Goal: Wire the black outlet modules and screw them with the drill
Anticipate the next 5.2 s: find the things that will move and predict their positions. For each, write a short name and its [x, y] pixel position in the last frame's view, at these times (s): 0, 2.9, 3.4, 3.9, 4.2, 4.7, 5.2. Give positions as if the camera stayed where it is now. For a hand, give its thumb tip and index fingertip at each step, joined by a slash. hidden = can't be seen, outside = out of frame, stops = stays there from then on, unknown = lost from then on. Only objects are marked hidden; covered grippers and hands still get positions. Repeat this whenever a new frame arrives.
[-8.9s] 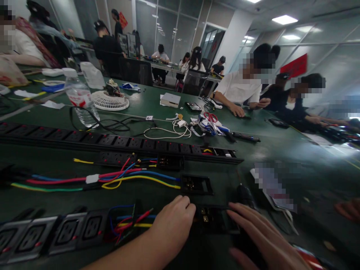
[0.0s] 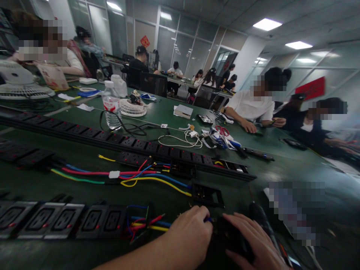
left hand: [209, 233]/[208, 233] [195, 213]/[200, 211] [233, 258]/[234, 255] [224, 252]/[243, 255] [207, 228]/[217, 229] [238, 264]/[237, 261] [226, 245]/[235, 245]

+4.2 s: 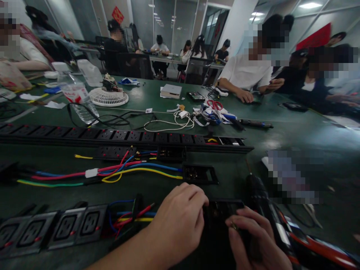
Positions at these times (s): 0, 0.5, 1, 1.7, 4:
small brass screw: [233, 225] [230, 226] [225, 227] [209, 200] [211, 207]
left hand: [199, 210]/[209, 210] [232, 246]/[232, 241] [218, 228]/[228, 226] [205, 204]/[210, 203] [208, 203]/[216, 204]
right hand: [233, 229]/[234, 219] [236, 243]/[239, 230] outside/[320, 242] [302, 245]/[284, 216] unknown

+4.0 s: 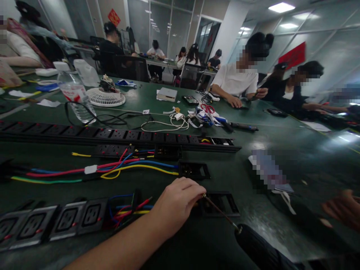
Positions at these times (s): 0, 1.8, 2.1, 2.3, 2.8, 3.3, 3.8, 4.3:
black and orange cordless drill: hidden hidden hidden [287, 254] [281, 227] [274, 197] [263, 194] [267, 198]
small brass screw: [204, 196] [205, 192] [216, 188] [219, 187] [214, 166] [208, 141] [195, 145] [199, 145]
left hand: [201, 193]/[209, 193] [205, 195]/[210, 181] [205, 197]/[209, 189] [198, 197]/[202, 196] [184, 210]/[191, 206] [191, 213]/[193, 209] [191, 216]/[192, 214] [190, 214]/[193, 209]

